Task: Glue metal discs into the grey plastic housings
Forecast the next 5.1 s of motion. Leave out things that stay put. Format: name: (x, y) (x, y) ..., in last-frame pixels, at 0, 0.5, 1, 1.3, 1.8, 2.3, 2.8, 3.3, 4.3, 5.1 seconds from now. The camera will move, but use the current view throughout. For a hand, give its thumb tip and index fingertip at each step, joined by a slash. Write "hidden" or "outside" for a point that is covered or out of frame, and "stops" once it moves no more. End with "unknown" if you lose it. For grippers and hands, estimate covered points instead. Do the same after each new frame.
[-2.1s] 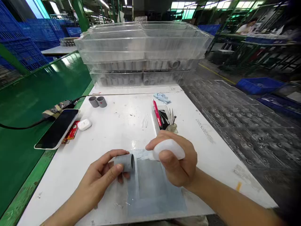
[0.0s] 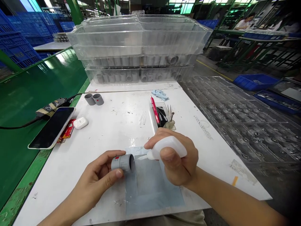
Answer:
white glue bottle: (167, 148) (160, 148) (157, 147) (161, 145) (156, 144) (158, 143) (165, 144) (157, 143) (155, 143) (159, 141)
left hand: (123, 164)/(125, 154) (122, 163)/(126, 156) (122, 163)/(125, 156) (122, 162)/(125, 156) (122, 161)/(125, 156) (121, 162)/(126, 156) (122, 162)/(123, 152) (127, 168)/(124, 155) (126, 167)/(123, 154) (124, 167)/(119, 162)
right hand: (161, 149)/(147, 152) (150, 148)/(144, 158) (146, 148)/(146, 161) (154, 143)/(147, 159) (148, 142)/(141, 152) (151, 140)/(148, 156) (159, 143)/(146, 148) (150, 141)/(143, 148) (145, 141)/(144, 154) (151, 139)/(146, 151)

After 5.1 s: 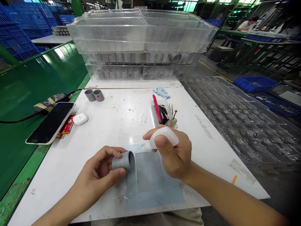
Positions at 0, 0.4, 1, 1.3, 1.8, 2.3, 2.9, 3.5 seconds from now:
white glue bottle: (163, 138) (159, 138) (158, 141) (163, 136) (160, 137) (157, 139) (154, 140) (154, 138)
left hand: (125, 164)/(120, 159) (124, 165)/(120, 160) (125, 167)/(123, 154) (127, 168)/(125, 152) (127, 171)/(124, 154) (127, 170)/(123, 154) (125, 173)/(119, 170) (125, 173)/(121, 168)
right hand: (156, 135)/(149, 149) (150, 136)/(149, 152) (150, 135)/(142, 150) (157, 131)/(148, 146) (154, 135)/(150, 151) (149, 136)/(142, 148) (146, 136)/(143, 153) (144, 134)/(139, 144)

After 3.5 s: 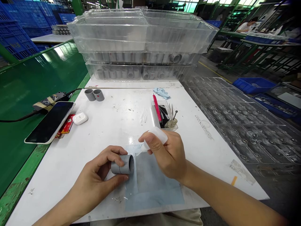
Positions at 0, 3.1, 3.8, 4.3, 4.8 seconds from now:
white glue bottle: (155, 138) (186, 116) stops
round metal disc: hidden (199, 149) (144, 156) (133, 158) (132, 160)
right hand: (145, 134)/(139, 144) (208, 146)/(199, 142) (158, 160)/(151, 154) (144, 160)/(136, 154) (143, 162)/(135, 155)

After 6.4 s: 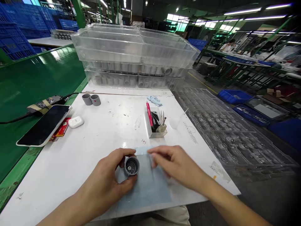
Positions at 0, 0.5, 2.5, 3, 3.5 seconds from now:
grey plastic housing: (132, 166) (129, 166) (132, 175) stops
thin metal rod tool: (164, 122) (169, 121) (175, 142) (142, 165) (187, 136)
left hand: (129, 174)/(135, 153) (129, 175)/(133, 160) (128, 181)/(139, 165) stops
right hand: (153, 154)/(146, 153) (171, 119)/(172, 121) (178, 138)/(178, 134) (144, 162)/(142, 163) (188, 135)/(189, 130)

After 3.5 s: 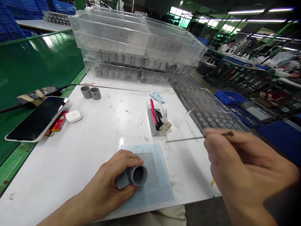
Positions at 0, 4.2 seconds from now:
left hand: (129, 182)/(144, 166) (117, 122)/(117, 110)
right hand: (201, 136)/(203, 131) (207, 195)/(218, 169)

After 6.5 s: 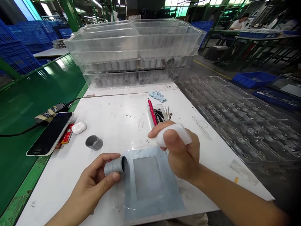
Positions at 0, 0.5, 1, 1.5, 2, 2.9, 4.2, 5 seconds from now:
white glue bottle: (173, 136) (159, 148) (156, 149) (148, 149) (148, 148) (149, 147) (152, 146) (149, 145)
right hand: (164, 131)/(153, 142) (147, 151)/(139, 158) (143, 150)/(142, 161) (136, 150)/(135, 158) (136, 150)/(136, 160) (137, 149)/(138, 159) (141, 147)/(141, 159) (138, 145)/(138, 158)

